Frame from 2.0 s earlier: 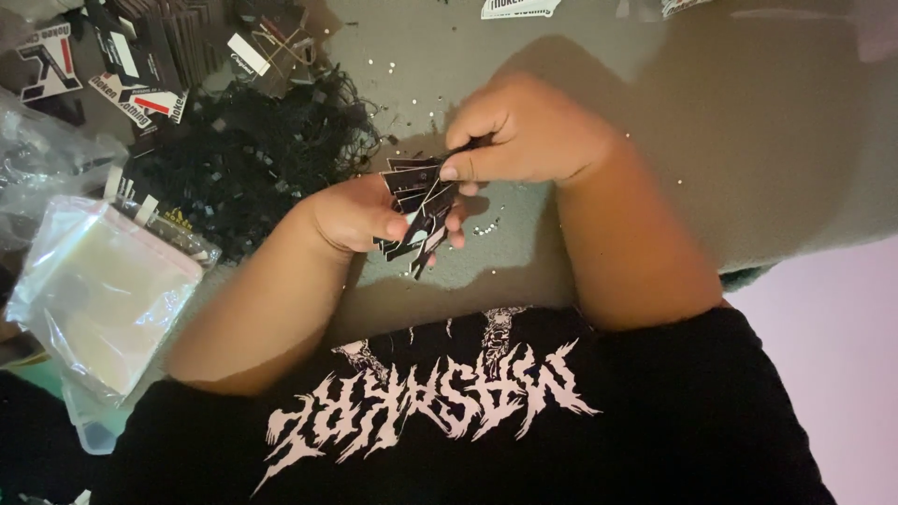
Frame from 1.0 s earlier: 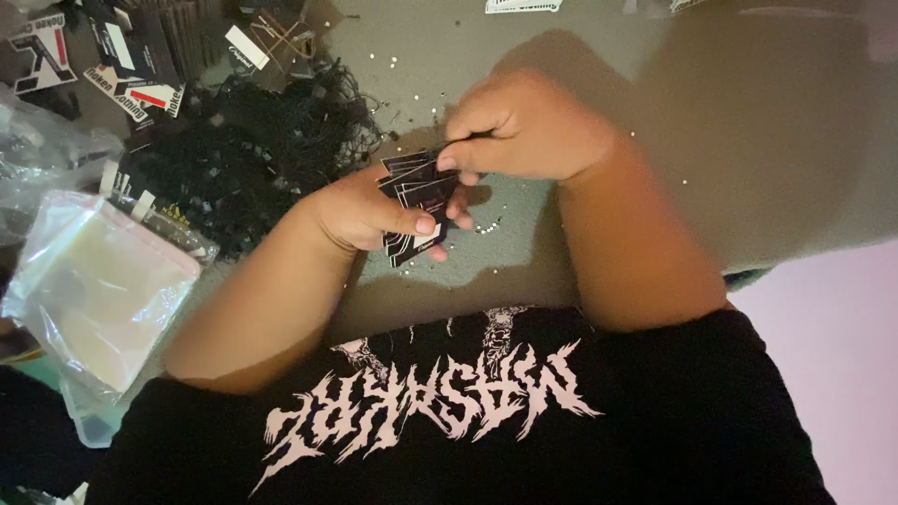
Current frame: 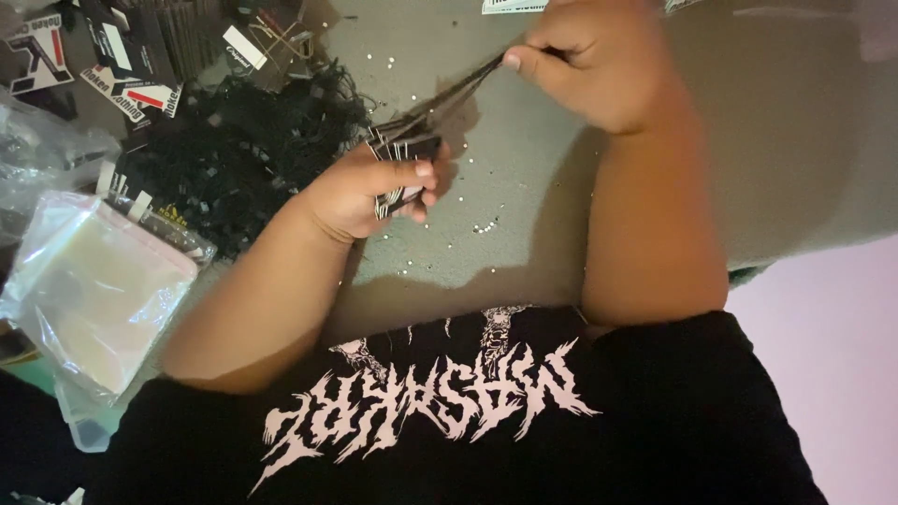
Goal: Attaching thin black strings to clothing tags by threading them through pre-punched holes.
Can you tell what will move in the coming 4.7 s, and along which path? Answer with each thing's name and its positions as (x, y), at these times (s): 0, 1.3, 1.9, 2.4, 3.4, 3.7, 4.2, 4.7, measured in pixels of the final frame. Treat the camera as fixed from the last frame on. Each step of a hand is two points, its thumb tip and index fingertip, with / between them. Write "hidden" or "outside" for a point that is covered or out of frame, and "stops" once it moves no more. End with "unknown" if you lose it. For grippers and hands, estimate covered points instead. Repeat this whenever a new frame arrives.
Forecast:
bundle of clothing tags with strings: (404, 163) (417, 174) (419, 183) (419, 192) (403, 171) (406, 181) (408, 184) (426, 161)
left hand: (425, 174)/(437, 182) (428, 210)/(436, 203) (420, 203)/(461, 203) (442, 217)/(463, 198) (422, 157)/(448, 171) (433, 184)/(449, 153) (429, 192)/(452, 163) (415, 168)/(427, 173)
right hand: (508, 56)/(535, 72) (460, 177)/(454, 165) (452, 151)/(450, 149) (447, 147)/(449, 151) (421, 230)/(384, 111) (425, 197)/(390, 148) (419, 198)/(394, 153) (404, 211)/(397, 115)

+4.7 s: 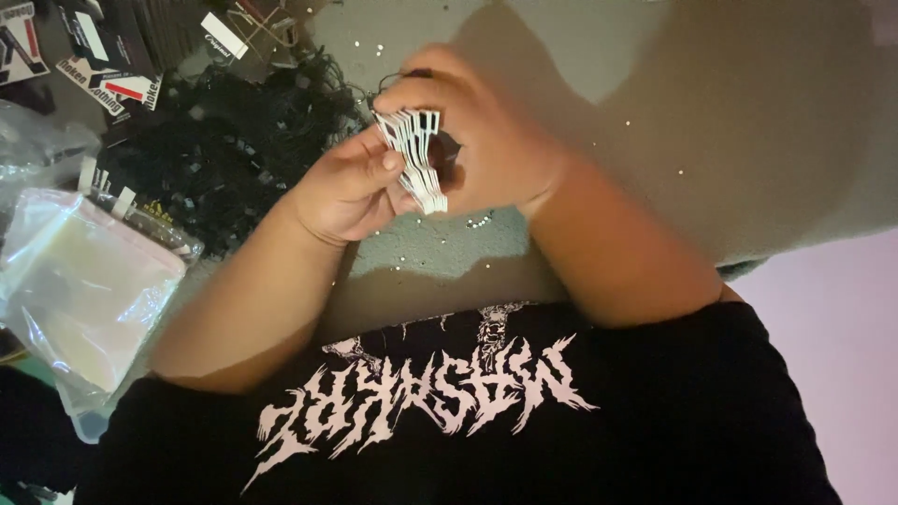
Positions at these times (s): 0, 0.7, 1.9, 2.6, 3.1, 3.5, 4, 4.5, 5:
bundle of clothing tags with strings: (415, 157) (363, 99) (384, 115) (378, 108) (371, 110) (381, 112) (408, 13) outside outside
left hand: (403, 164)/(417, 169) (359, 112)/(380, 93) (406, 164)/(411, 120) (398, 135)/(364, 83) (401, 133)/(362, 81) (408, 135)/(374, 81) (401, 119)/(373, 85) (450, 192)/(447, 173) (452, 195)/(451, 170)
right hand: (394, 208)/(383, 109) (431, 97)/(440, 94) (394, 132)/(400, 124) (401, 160)/(373, 58) (400, 143)/(362, 57) (391, 140)/(375, 66) (404, 69)/outside (356, 7)/outside (355, 35)/outside

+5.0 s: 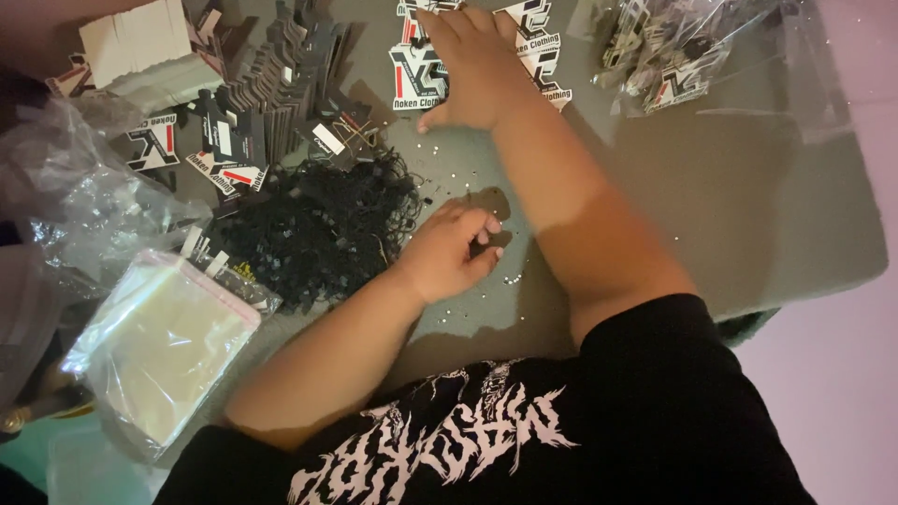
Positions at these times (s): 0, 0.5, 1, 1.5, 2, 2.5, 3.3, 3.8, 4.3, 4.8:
bundle of clothing tags with strings: (418, 77) (433, 115) stops
stack of white clothing tags: (542, 70) (542, 70) (542, 70) (534, 90) (519, 110) (512, 139) (514, 137) (518, 147) stops
left hand: (496, 251)/(494, 232) (498, 252)/(496, 228) (493, 249)/(495, 230) (491, 248)/(493, 229) (492, 247)/(494, 229) (479, 230)/(482, 231) (352, 151)/(362, 147) (424, 211)/(411, 164) (384, 207)/(380, 193) (367, 203)/(365, 156)
right hand: (420, 134)/(422, 10) (421, 402)/(444, 411) (565, 117)/(582, 78) (535, 121)/(548, 85) (517, 141)/(525, 111) (518, 180)/(535, 138) (509, 174)/(525, 98) (461, 259)/(441, 191) (446, 235)/(446, 161) (421, 209)/(432, 140)

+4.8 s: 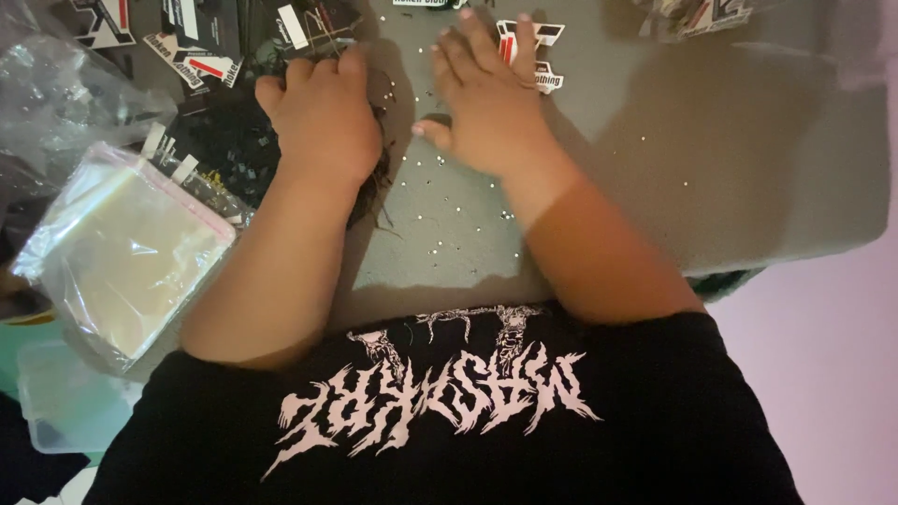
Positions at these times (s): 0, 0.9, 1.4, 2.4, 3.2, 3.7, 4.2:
thin black string: hidden (413, 89) (424, 96) (343, 28) (441, 93) (437, 110) (449, 127)
left hand: (355, 118)/(355, 61) (419, 84)/(425, 80) (428, 105)/(430, 92) (343, 37)/(346, 27) (434, 99)/(439, 109) (433, 116)/(414, 135) (449, 132)/(426, 144)
right hand: (416, 130)/(433, 49) (428, 93)/(438, 62) (474, 74)/(467, 90) (400, 165)/(403, 169) (573, 5)/outside (458, 140)/(445, 109) (457, 132)/(456, 129)

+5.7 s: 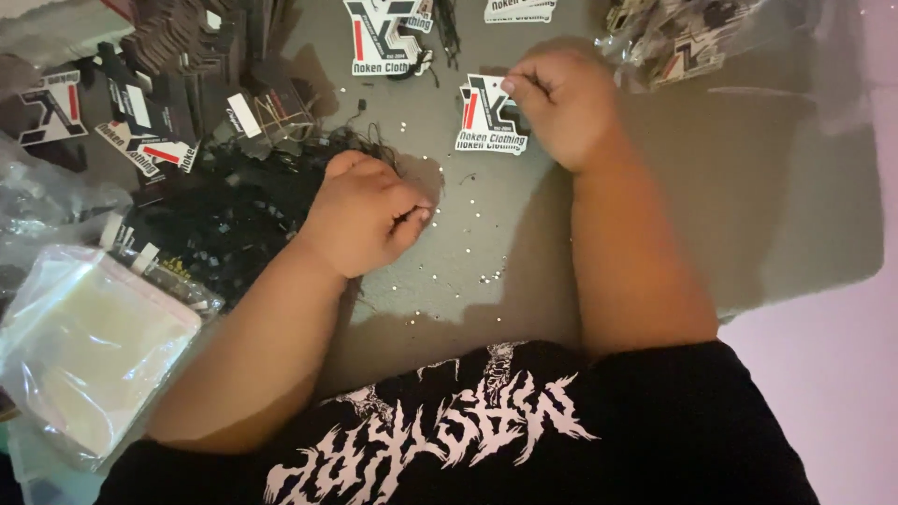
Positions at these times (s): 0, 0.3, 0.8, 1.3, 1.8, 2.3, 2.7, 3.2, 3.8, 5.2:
white Noken Clothing tag: (488, 111) (472, 112) (397, 210) (415, 225) (410, 203) (416, 205) (420, 202) (415, 199) (424, 195) (439, 239)
thin black string: (429, 209) hidden hidden hidden hidden (424, 178) (426, 178) (427, 180) (469, 167) (439, 182)
left hand: (421, 213)/(422, 215) (418, 208)/(420, 176) (414, 220)/(405, 213) (412, 222)/(409, 212) (411, 197)/(408, 191) (424, 202)/(413, 178) (421, 202)/(411, 187) (429, 201)/(416, 185) (421, 191)/(412, 186) (402, 203)/(410, 164)
right hand: (510, 79)/(514, 90) (509, 91)/(513, 101) (430, 202)/(415, 192) (437, 168)/(424, 168) (433, 167)/(431, 159) (417, 188)/(424, 185) (419, 190)/(424, 189) (424, 193)/(429, 192) (583, 74)/(567, 83) (482, 161)/(493, 62)

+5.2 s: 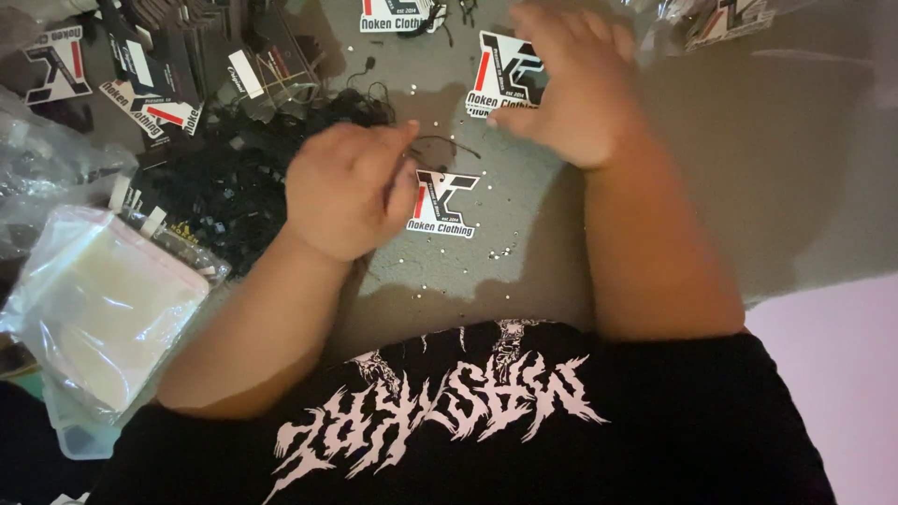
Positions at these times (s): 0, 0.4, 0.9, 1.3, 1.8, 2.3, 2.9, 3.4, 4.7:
white Noken Clothing tag: (504, 72) (451, 115) (318, 109) (316, 111) (346, 114) (424, 172) (415, 155) (393, 125) (422, 142)
thin black string: hidden hidden hidden hidden hidden (415, 128) (534, 49) (457, 63) (451, 115)
left hand: (408, 170)/(416, 128) (412, 176)/(416, 124) (285, 101)/(291, 109) (281, 102)/(288, 106) (303, 101)/(313, 117) (390, 154)/(404, 157) (392, 141)/(390, 159) (378, 115)/(370, 125) (413, 137)/(406, 129)
right hand: (496, 127)/(512, 15) (448, 158)/(448, 71) (468, 158)/(479, 146) (503, 140)/(493, 115) (411, 166)/(422, 153) (428, 133)/(431, 143) (561, 38)/(566, 47) (502, 91)/(479, 67) (465, 102)/(452, 106)

